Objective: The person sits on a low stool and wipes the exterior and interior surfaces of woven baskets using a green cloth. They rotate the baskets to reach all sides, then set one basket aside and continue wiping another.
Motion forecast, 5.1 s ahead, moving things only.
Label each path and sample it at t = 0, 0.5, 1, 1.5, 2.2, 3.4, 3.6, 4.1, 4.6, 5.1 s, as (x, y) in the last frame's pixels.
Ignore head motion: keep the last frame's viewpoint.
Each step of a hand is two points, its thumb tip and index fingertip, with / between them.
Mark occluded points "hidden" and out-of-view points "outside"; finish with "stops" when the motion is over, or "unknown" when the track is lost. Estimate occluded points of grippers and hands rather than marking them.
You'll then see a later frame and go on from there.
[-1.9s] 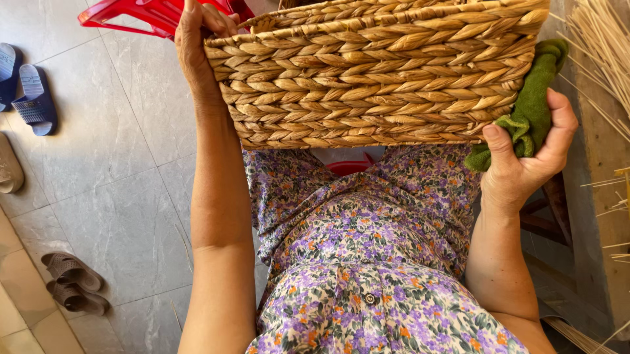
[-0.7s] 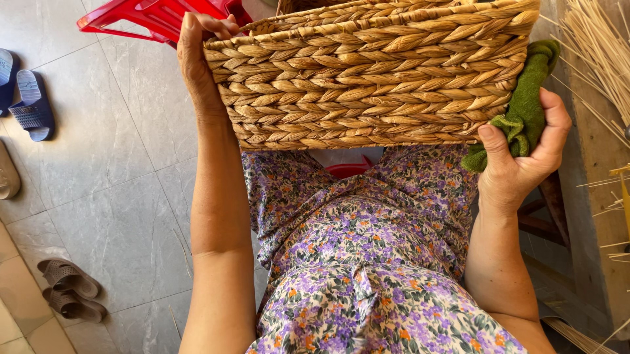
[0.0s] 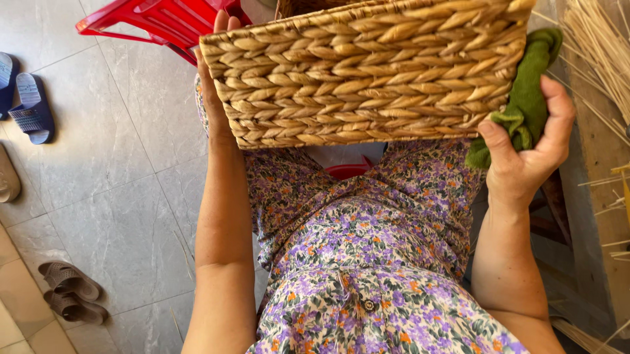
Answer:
rectangular woven basket: (366, 77) (363, 73) (365, 63) (362, 63) (360, 62) (357, 73) (353, 75) (359, 74) stops
green cloth: (522, 98) (502, 50) (475, 35) (450, 21) (440, 20) (322, 79) (392, 52) (341, 70) (431, 54) (331, 118)
left hand: (192, 53)/(219, 15) (214, 24)/(270, 26) (256, 35)/(251, 2) (258, 14)/outside (253, 9)/(265, 8) (240, 28)/(251, 22) (241, 26)/(252, 22) (245, 29)/(255, 23) stops
right hand: (481, 119)/(541, 83) (498, 31)/outside unknown

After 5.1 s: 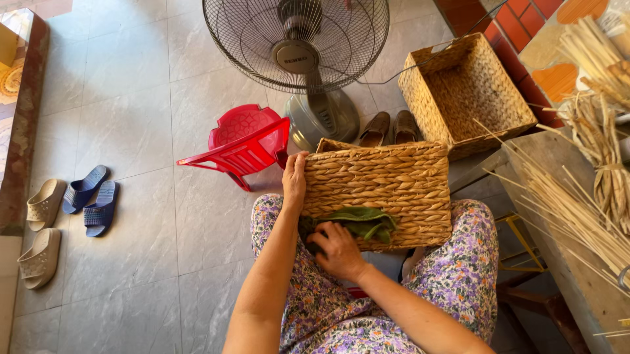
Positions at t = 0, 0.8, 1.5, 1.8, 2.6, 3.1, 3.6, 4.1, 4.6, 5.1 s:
green cloth: (352, 224) (352, 222) (401, 190) (361, 191) (359, 186) (411, 176) (401, 167) (371, 189) (410, 193) (357, 205)
left hand: (300, 157)/(308, 155) (300, 154)/(307, 152) (303, 155)/(308, 152) (302, 154)/(308, 152) (304, 155)/(310, 153) (308, 152)/(314, 152) stops
right hand: (320, 254)/(312, 240) (321, 241)/(315, 226) (372, 197)/(368, 177) (341, 200)/(335, 179) (335, 198)/(330, 176) (376, 188)/(374, 167) (400, 179)/(398, 160) (341, 208)/(330, 201) (416, 201)/(408, 184) (326, 233)/(317, 221)

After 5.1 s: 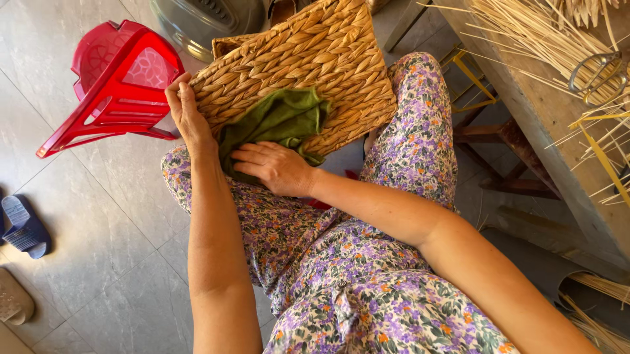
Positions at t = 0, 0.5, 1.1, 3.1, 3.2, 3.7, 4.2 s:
rectangular woven basket: (293, 87) (289, 91) (293, 89) (287, 102) (298, 97) (290, 97) (302, 101)
green cloth: (274, 124) (344, 82) (299, 118) (336, 96) (305, 66) (273, 108) (313, 93)
left hand: (181, 84)/(188, 77) (183, 85)/(188, 77) (180, 87)/(191, 78) (175, 89)/(175, 70) (178, 89)/(171, 70) (169, 88)/(181, 83) (183, 88)/(188, 78)
right hand: (256, 172)/(237, 165) (338, 114)/(326, 90) (296, 167)/(276, 144) (341, 54)/(332, 29) (312, 89)/(301, 71) (285, 148)/(263, 135) (305, 135)/(291, 117)

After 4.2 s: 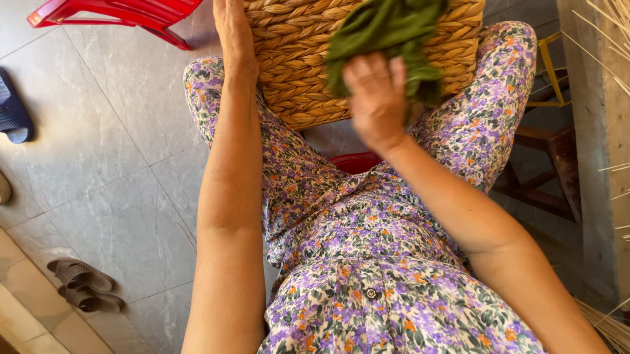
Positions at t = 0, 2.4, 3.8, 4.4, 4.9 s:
rectangular woven basket: (362, 47) (348, 52) (371, 96) (370, 67) (357, 54)
green cloth: (386, 41) (458, 31) (534, 41) (554, 52) (602, 58)
left hand: outside outside/(211, 9) (203, 97)/(250, 101) (232, 133)/(225, 92) (228, 138)/(219, 113)
right hand: (358, 89)/(351, 63) outside outside (556, 9)/outside (592, 5)/outside

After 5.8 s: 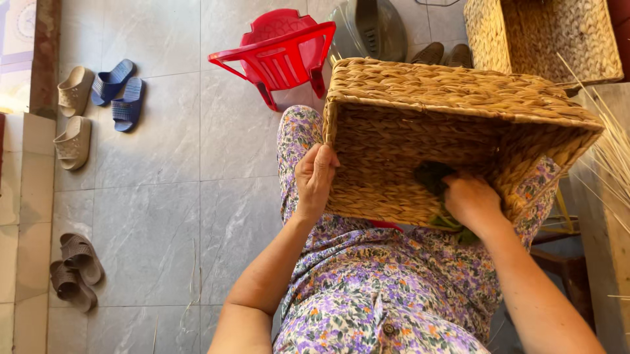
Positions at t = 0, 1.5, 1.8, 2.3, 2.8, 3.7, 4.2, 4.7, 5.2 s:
green cloth: (443, 192) (423, 180) (440, 195) (423, 180) (359, 121) (384, 121) (474, 128) (407, 137) (412, 161)
left hand: (323, 148)/(334, 165) (325, 147)/(336, 164) (328, 147)/(337, 165) (331, 145)/(341, 159) (337, 141)/(344, 151) (340, 142)/(347, 152) stops
right hand: (452, 191)/(443, 179) (428, 199)/(435, 191) (379, 194)/(386, 192) (427, 193)/(429, 182) (353, 141)/(356, 114) (365, 144)/(356, 126) (455, 146)/(469, 118) (408, 161)/(396, 141) (381, 173)/(385, 153)

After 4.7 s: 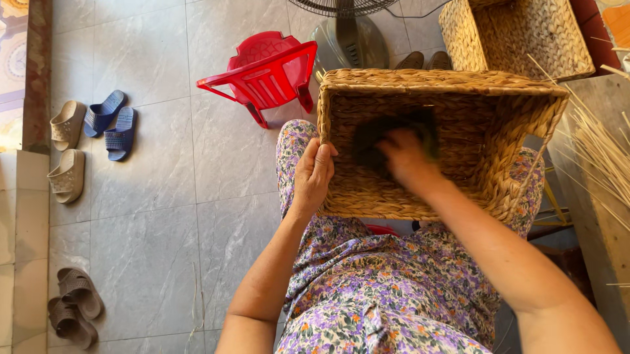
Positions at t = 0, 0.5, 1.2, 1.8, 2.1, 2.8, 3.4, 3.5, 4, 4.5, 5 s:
green cloth: (392, 138) (400, 160) (430, 153) (439, 147) (404, 125) (443, 120) (453, 134) (453, 134) (384, 129) (434, 141) (399, 154)
right hand: (395, 161)/(381, 142) (371, 175)/(372, 155) (433, 160)/(444, 144) (453, 139)/(458, 118) (389, 134)/(399, 108) (419, 119)/(445, 91) (450, 127)/(475, 104) (447, 127)/(474, 105) (382, 154)/(373, 136) (431, 148)/(447, 129) (413, 165)/(403, 146)

